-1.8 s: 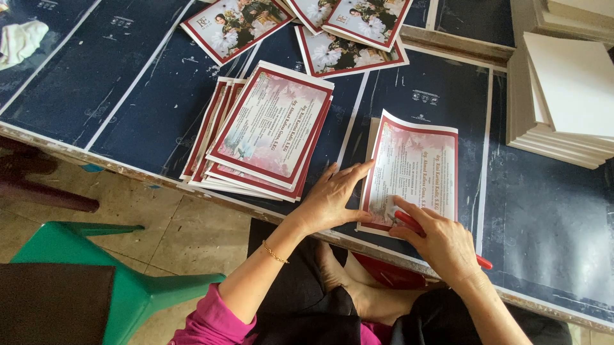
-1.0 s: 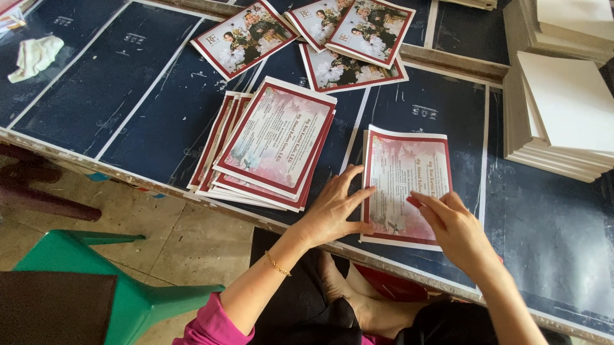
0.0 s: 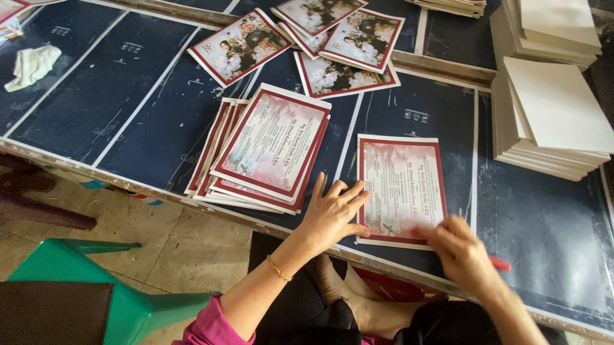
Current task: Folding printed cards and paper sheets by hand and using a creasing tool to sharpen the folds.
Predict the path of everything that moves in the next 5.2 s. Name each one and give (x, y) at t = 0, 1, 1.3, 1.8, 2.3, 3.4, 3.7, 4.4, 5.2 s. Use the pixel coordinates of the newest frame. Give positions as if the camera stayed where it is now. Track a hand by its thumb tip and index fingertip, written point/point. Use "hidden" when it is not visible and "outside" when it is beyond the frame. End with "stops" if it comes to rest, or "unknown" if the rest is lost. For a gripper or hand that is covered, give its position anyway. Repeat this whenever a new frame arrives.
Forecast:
red creasing tool: (460, 249) (491, 229) (493, 239) (499, 244) (500, 245) (436, 262) (577, 303) outside (499, 243)
red-bordered printed card: (401, 192) (279, 141) (286, 146) stops
red-bordered printed card: (345, 75) (345, 75) (345, 75) (353, 69) (446, 39) (420, 197) (442, 193) (458, 209) (509, 211)
white cardboard sheet: (558, 105) (558, 105) (558, 105) (558, 105) (558, 105) (558, 105) (558, 105) (559, 108) (433, 169)
left hand: (367, 235)/(368, 193) (250, 136)/(246, 102) (312, 93)/(324, 94) (335, 85)/(338, 91) (385, 59)/(387, 61) (379, 236)/(382, 209) (338, 223)/(342, 198) (346, 220)/(370, 203) (374, 202)/(376, 178)
right hand: (433, 238)/(419, 228) (474, 218)/(478, 213) (470, 216)/(475, 213) (473, 215)/(477, 210) (474, 222)/(486, 204) (415, 239)/(409, 245) (560, 270)/(554, 279) (576, 143)/outside (460, 240)/(480, 235)

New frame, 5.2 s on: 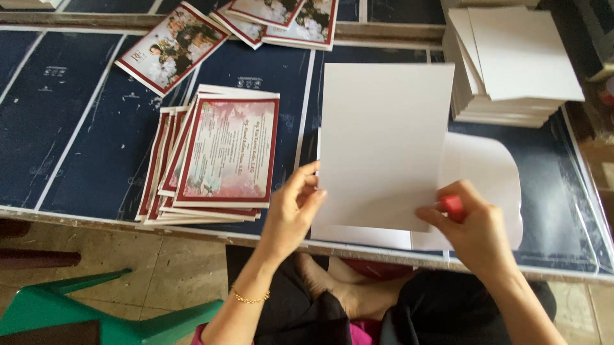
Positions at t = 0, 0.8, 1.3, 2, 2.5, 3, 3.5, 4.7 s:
red creasing tool: (459, 211) (449, 230) (450, 229) (454, 212) (407, 228) (404, 227) (405, 229) (414, 149)
red-bordered printed card: (451, 182) (408, 188) (408, 188) (409, 165) (373, 165) (372, 169) (374, 171) (376, 177)
white cardboard sheet: (382, 147) (359, 184) (358, 184) (364, 176) hidden hidden hidden hidden
left hand: (324, 194)/(323, 168) (318, 213)/(313, 170) (328, 231)/(324, 189) (330, 213)/(333, 187) (324, 207)/(329, 169) (323, 201)/(329, 170) (334, 223)/(331, 195) (332, 221)/(330, 195)
right hand: (421, 214)/(440, 206) (405, 226)/(413, 206) (409, 224)/(406, 202) (426, 201)/(416, 165) (364, 226)/(360, 205) (362, 232)/(363, 220) (362, 233)/(359, 218) (384, 135)/(385, 142)

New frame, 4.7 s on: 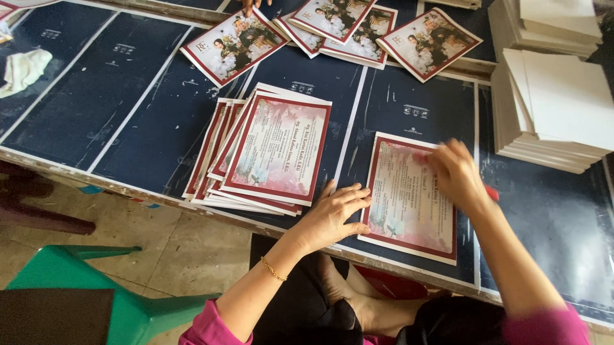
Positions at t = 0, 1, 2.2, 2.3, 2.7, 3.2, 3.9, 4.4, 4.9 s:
red creasing tool: (459, 175) (476, 163) (486, 170) (485, 171) (485, 170) (511, 210) outside (572, 190) (491, 239)
red-bordered printed card: (413, 197) (425, 196) (283, 145) stops
red-bordered printed card: (363, 38) (363, 38) (363, 38) (363, 38) (372, 59) (446, 163) (431, 213) (443, 212) (491, 204)
white cardboard sheet: (572, 99) (572, 99) (572, 99) (572, 99) (572, 99) (572, 99) (572, 99) (502, 135) (422, 177)
left hand: (371, 231)/(370, 206) (390, 213)/(382, 173) (366, 59)/(369, 64) (372, 58)/(374, 61) (396, 58)/(398, 55) (413, 154)/(411, 157) (343, 226)/(337, 208) (353, 222)/(366, 213) (364, 203)/(370, 178)
right hand: (431, 157)/(430, 164) (461, 139)/(465, 141) (472, 150)/(475, 148) (472, 149)/(475, 148) (457, 148)/(471, 148) (488, 200)/(506, 178) (606, 140)/outside unknown

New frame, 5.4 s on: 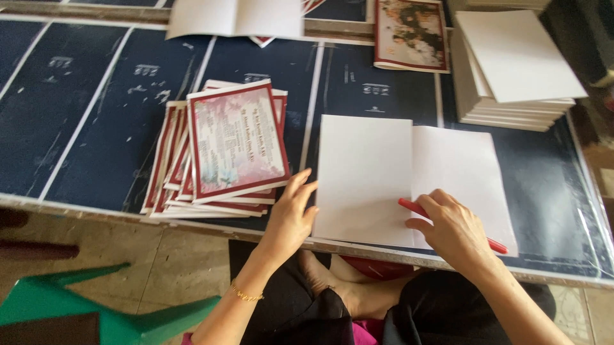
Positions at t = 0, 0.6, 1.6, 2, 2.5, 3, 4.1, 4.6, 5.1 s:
red creasing tool: (453, 226) (454, 227) (426, 228) (423, 228) (418, 228) (390, 129) (426, 222) (441, 217) (352, 99)
red-bordered printed card: (414, 187) (409, 189) (380, 174) (378, 179) (378, 179) (379, 189) (380, 185) (318, 129) (225, 138)
red-bordered printed card: hidden hidden hidden hidden hidden hidden hidden (336, 44) (334, 60)
left hand: (315, 209)/(319, 182) (328, 225)/(330, 187) (334, 191)/(335, 158) (338, 220)/(342, 169) (337, 222)/(342, 173) (337, 220)/(343, 185) (335, 216)/(354, 182) (262, 155)/(266, 132) (306, 176)/(301, 159)
right hand: (405, 223)/(417, 212) (417, 219)/(411, 205) (376, 220)/(381, 191) (371, 228)/(374, 198) (371, 228)/(375, 206) (362, 119)/(366, 119) (390, 206)/(388, 207) (418, 198)/(413, 192) (308, 96)/(329, 79)

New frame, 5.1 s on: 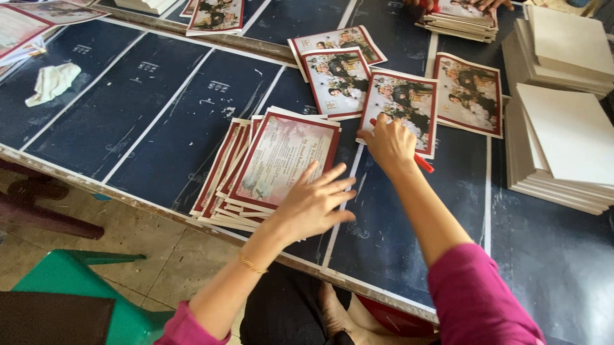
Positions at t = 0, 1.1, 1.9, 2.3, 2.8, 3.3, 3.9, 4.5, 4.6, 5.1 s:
red creasing tool: (403, 147) (422, 293) (432, 297) outside outside outside (508, 305) (500, 302) stops
red-bordered printed card: (286, 163) (273, 159) stops
red-bordered printed card: (399, 111) (461, 235) (477, 240) (487, 242) (497, 257) (496, 250) (531, 270) (476, 261) (472, 259) (464, 258)
white cardboard sheet: (571, 132) (571, 132) (571, 132) (571, 132) (571, 135) (600, 122) (419, 227) (408, 237) stops
left hand: (353, 213)/(350, 195) (383, 260)/(383, 238) (396, 261)/(396, 241) (349, 253)/(352, 230) (357, 258)/(364, 235) (370, 248)/(370, 247) (363, 250)/(373, 219) (360, 254)/(375, 228) (364, 264)/(374, 232) (366, 270)/(375, 231)
right hand: (361, 136)/(384, 124) (396, 281)/(393, 270) (421, 291)/(420, 288) (592, 320)/(587, 336) (596, 170)/outside outside (457, 288)/(468, 280) (451, 287)/(457, 264) (452, 285)/(453, 264) (455, 284)/(451, 264)

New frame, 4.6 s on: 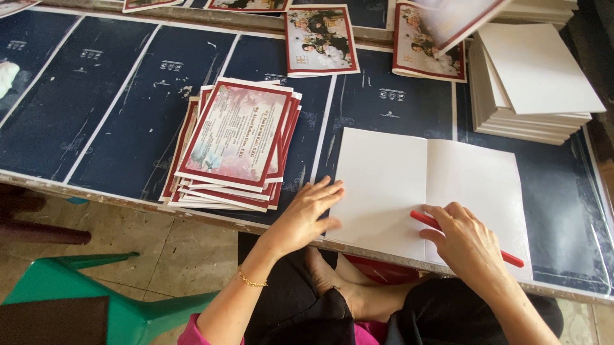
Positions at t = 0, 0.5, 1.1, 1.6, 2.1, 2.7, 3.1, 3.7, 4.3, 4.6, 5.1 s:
red creasing tool: (467, 239) (467, 237) (505, 306) (441, 232) (431, 224) (411, 127) (414, 235) (442, 217) (430, 207) (424, 107) (418, 103)
red-bordered printed card: (427, 199) (426, 199) (435, 206) (392, 175) (389, 174) (393, 184) (395, 176) (394, 183) (345, 137) (248, 136) (249, 136)
red-bordered printed card: (429, 46) (429, 46) (429, 46) (429, 46) (429, 46) (429, 46) (429, 46) (429, 46) (429, 46) (429, 46) (418, 58)
left hand: (338, 224)/(346, 191) (341, 229)/(346, 191) (342, 232)/(349, 196) (349, 191)/(344, 152) (352, 222)/(350, 161) (354, 219)/(356, 177) (356, 217)/(358, 180) (354, 219)/(357, 184) (298, 146)/(303, 128) (232, 129)/(228, 101) (269, 140)/(261, 118)
right hand: (424, 231)/(424, 211) (427, 230)/(422, 211) (473, 276)/(475, 291) (396, 222)/(401, 192) (392, 226)/(405, 205) (385, 120)/(390, 120) (389, 226)/(393, 233) (413, 203)/(417, 211) (416, 194)/(412, 194) (392, 99)/(412, 92) (395, 91)/(406, 88)

